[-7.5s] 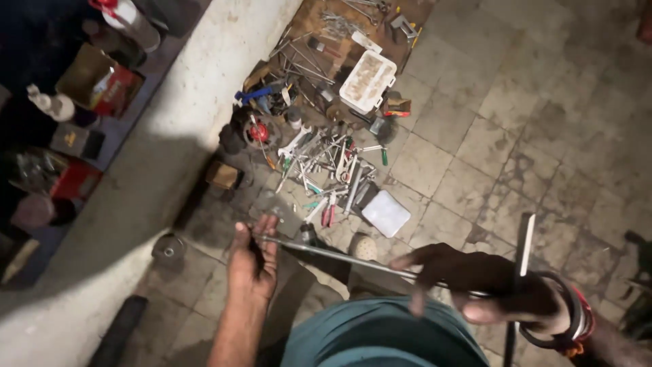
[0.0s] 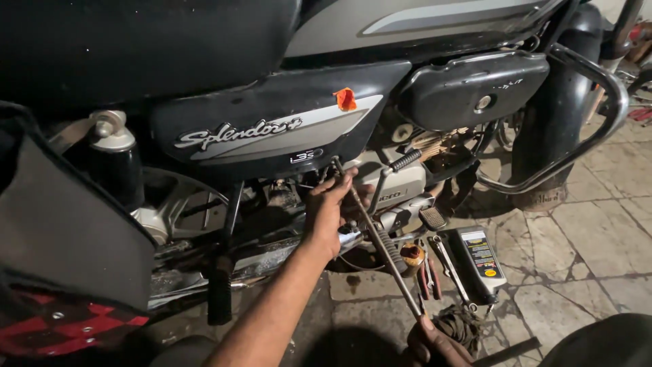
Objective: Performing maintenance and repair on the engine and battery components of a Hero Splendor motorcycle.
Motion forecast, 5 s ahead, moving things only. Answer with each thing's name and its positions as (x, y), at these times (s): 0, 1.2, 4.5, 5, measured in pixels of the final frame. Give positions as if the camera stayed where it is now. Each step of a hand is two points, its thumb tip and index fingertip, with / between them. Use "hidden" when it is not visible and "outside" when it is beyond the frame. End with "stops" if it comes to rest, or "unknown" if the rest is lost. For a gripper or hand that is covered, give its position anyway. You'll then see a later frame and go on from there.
T-handle socket wrench: (392, 267) (389, 266) (395, 274) (385, 281)
left hand: (349, 177)/(360, 171) (351, 178)/(359, 174) (382, 238)/(397, 244) (363, 221)/(387, 225)

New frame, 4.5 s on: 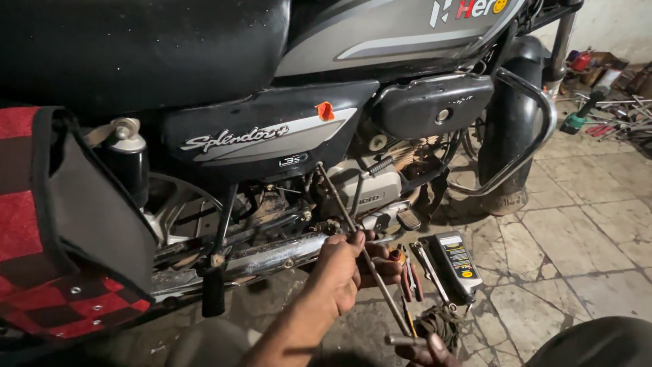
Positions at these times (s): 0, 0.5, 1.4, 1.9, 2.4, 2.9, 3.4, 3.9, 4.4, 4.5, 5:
T-handle socket wrench: (369, 260) (361, 267) (360, 264) (345, 253) (351, 256) (371, 295) (386, 350) (357, 304) stops
left hand: (359, 233)/(373, 238) (343, 219)/(364, 221) (335, 188)/(341, 200) (314, 185)/(324, 183) (303, 180)/(315, 177) (322, 203)/(328, 205) (304, 209)/(307, 209) (239, 178)/(236, 187) (204, 158)/(218, 164) (204, 157)/(211, 156) (207, 163)/(220, 164)

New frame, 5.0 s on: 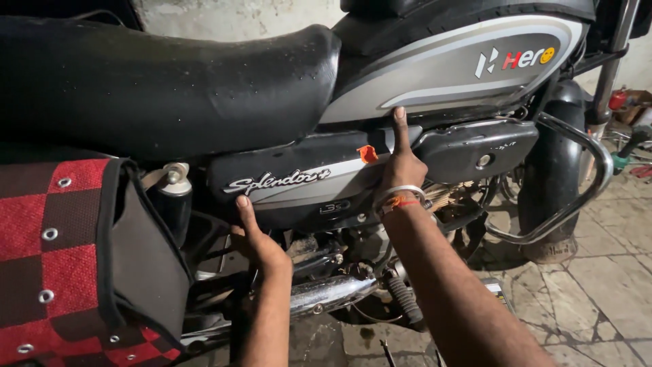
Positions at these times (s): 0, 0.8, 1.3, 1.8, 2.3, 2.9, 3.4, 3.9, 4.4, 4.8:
black Splendor side cover: (306, 178) (358, 243) outside outside outside outside hidden hidden hidden hidden
left hand: (240, 201)/(250, 201) (217, 238)/(228, 221) (223, 235)/(240, 244) (221, 233)/(231, 238) (239, 234)/(253, 246) (390, 274)/(392, 293) (396, 259)/(394, 276) (398, 254)/(397, 268) stops
right hand: (396, 114)/(387, 153) (494, 185)/(471, 183) (461, 353)/(460, 338) unknown

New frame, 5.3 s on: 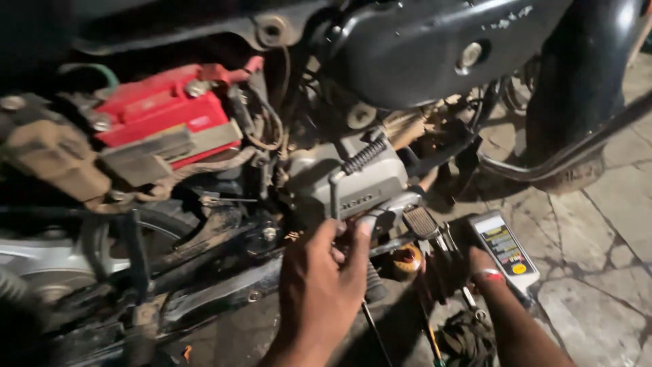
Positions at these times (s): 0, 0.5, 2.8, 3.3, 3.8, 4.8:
short steel open-end spanner: (484, 252) (546, 261) (340, 188) (342, 181) (309, 198) (308, 190)
left hand: (368, 227)/(348, 236) (420, 263)/(400, 236) (340, 178)/(365, 174) (332, 166)/(346, 164) (300, 173)/(310, 183) (300, 173)/(305, 174)
right hand: (472, 256)/(472, 257) (536, 260)/(546, 277) unknown

